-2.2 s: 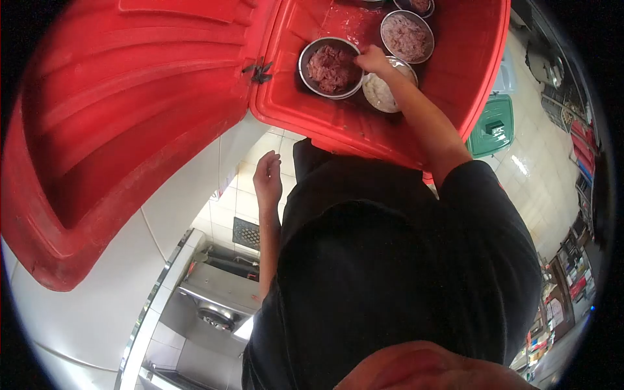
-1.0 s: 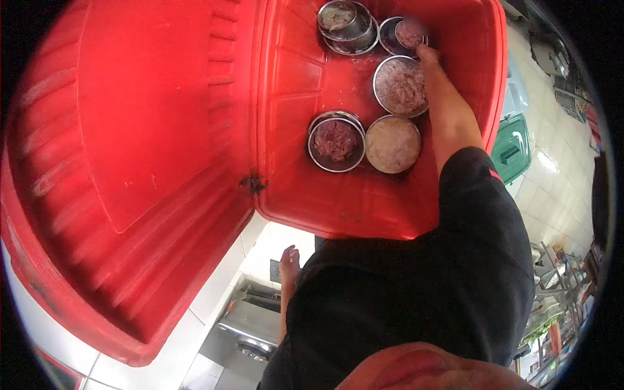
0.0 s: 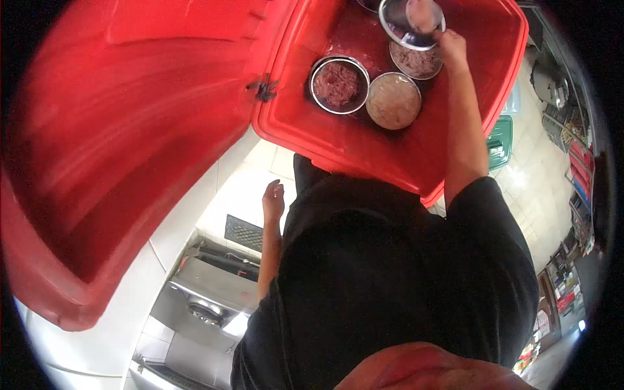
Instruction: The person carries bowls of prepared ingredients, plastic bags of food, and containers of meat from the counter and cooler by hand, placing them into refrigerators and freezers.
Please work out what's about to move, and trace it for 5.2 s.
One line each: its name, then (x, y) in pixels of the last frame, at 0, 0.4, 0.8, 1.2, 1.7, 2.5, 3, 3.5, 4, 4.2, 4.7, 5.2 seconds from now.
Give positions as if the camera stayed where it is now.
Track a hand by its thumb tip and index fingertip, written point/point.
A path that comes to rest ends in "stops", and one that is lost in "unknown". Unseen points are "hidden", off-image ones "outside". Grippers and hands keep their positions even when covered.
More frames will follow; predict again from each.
steel bowl holding a cup of minced meat: (412, 19) (342, 82) (336, 86) (336, 86) (336, 86) (345, 73) (347, 67) (357, 64) (367, 58) (373, 37) outside (109, 260)
steel bowl of dark red meat: (339, 85) (339, 85) (339, 85) (339, 85) (339, 85) (340, 50) (342, 48) (350, 47) (354, 29) (362, 12) (306, 58) (203, 187)
deep steel pot: (336, 58) (336, 58) (336, 58) (336, 58) (336, 58) (338, 46) (341, 44) (348, 43) (350, 22) (357, 9) (307, 57) (219, 181)
left hand: (281, 188)/(279, 182) (278, 192)/(277, 186) (277, 211)/(276, 206) (271, 210)/(269, 205) (275, 199)/(274, 193) (286, 110)/(288, 101) (306, 64)/(314, 71) (308, 60)/(325, 62) (311, 39)/(316, 49) (315, 31)/(320, 39) outside (137, 160)/(171, 148)
right hand: (435, 32)/(436, 35) (368, 78)/(368, 79) (376, 64)/(375, 62) (358, 62)/(354, 59) (355, 76)/(353, 72) (365, 62)/(368, 61) (364, 57)/(372, 58) (368, 53)/(370, 50) (382, 45)/(382, 44) (390, 34)/(390, 36) outside (291, 67)/(266, 60)

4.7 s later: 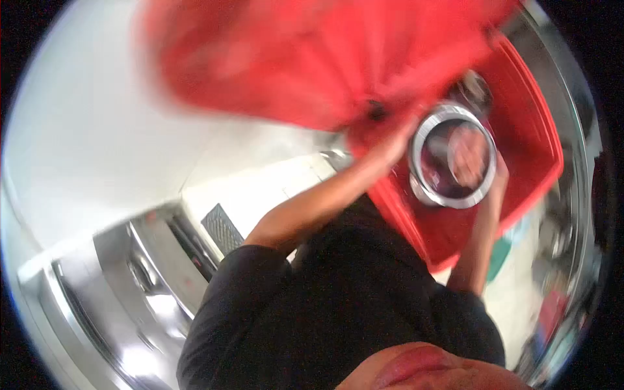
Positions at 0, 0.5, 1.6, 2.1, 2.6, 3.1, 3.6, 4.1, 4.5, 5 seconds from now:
steel bowl holding a cup of minced meat: (454, 158) (262, 297) (129, 217) (116, 213) (110, 196) (98, 176) (93, 152) (94, 125) (90, 112) (91, 95)
steel bowl of dark red meat: (411, 175) (313, 251) hidden hidden hidden hidden hidden hidden hidden hidden
deep steel pot: (408, 171) (312, 248) (151, 180) hidden hidden hidden hidden hidden hidden hidden
left hand: (414, 116)/(423, 118) (279, 212)/(302, 209) (142, 216)/(148, 217) (128, 209)/(134, 210) (121, 194)/(125, 195) (106, 180)/(109, 180) (102, 152)/(105, 153) (100, 127)/(102, 129) (95, 117)/(97, 118) (96, 99)/(97, 100)
right hand: (487, 153)/(484, 144) (415, 224)/(404, 205) (161, 175)/(162, 176) (145, 177)/(144, 178) (136, 166)/(133, 168) (116, 155)/(114, 155) (112, 133)/(110, 134) (115, 109)/(113, 109) (106, 98)/(105, 98) (109, 82)/(108, 82)

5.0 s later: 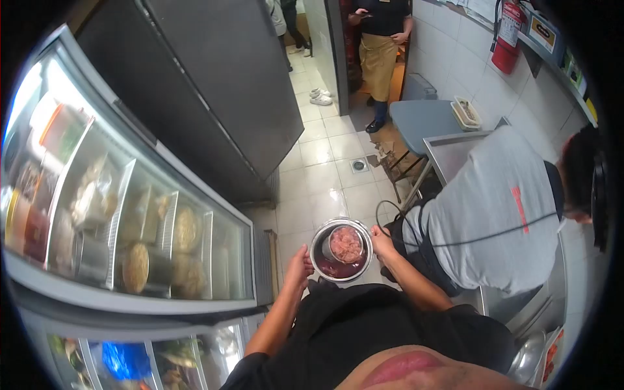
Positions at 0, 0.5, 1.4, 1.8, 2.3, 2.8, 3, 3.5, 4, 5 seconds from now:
steel bowl holding a cup of minced meat: (341, 250) (336, 190) (336, 124) (344, 106) (343, 77) (340, 63) (330, 63) (317, 60) (306, 75) (193, 98)
left hand: (304, 245)/(309, 255) (305, 165)/(310, 175) (311, 100)/(312, 107) (323, 79)/(322, 84) (322, 57)/(323, 63) (321, 48)/(323, 52) (310, 48)/(313, 53) (295, 49)/(301, 53) (284, 64)/(293, 66) (182, 64)/(194, 66)
right hand: (367, 236)/(370, 237) (361, 174)/(362, 175) (351, 112)/(351, 111) (357, 95)/(357, 93) (353, 68)/(355, 67) (352, 60)/(352, 59) (340, 57)/(340, 56) (325, 53)/(326, 53) (309, 59)/(310, 57) (210, 53)/(210, 53)

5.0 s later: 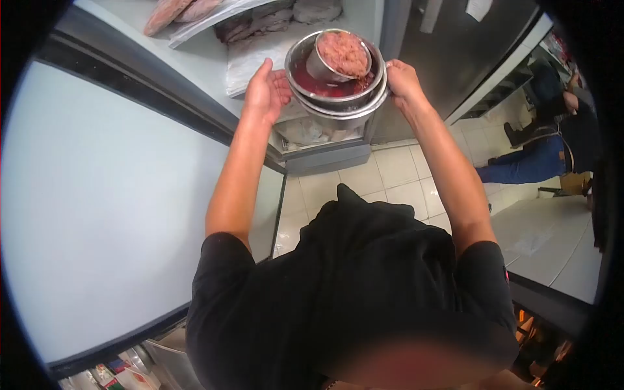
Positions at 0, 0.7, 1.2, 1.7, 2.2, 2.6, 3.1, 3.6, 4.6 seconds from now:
steel bowl holding a cup of minced meat: (335, 66) (268, 26) (247, 19) (229, 29) hidden hidden hidden hidden hidden
steel bowl of dark red meat: (335, 103) (275, 48) (251, 32) (234, 36) hidden hidden hidden hidden hidden
deep steel pot: (338, 117) (290, 70) (260, 55) (263, 58) (263, 58) (263, 58) (263, 58) (263, 58) hidden
left hand: (265, 60)/(291, 73) (215, 23)/(227, 30) (254, 104)/(260, 106) (248, 215)/(250, 217) (262, 223)/(263, 224) (279, 261)/(280, 262) (263, 301)/(265, 301) (246, 303)/(248, 302) (217, 337)/(222, 338)
right hand: (382, 68)/(378, 68) (298, 13)/(297, 10) (256, 19)/(258, 25) (336, 144)/(343, 144) (371, 193)/(373, 192) (367, 205)/(369, 205) (338, 240)/(340, 240) (287, 237)/(291, 235) (208, 262)/(210, 262)

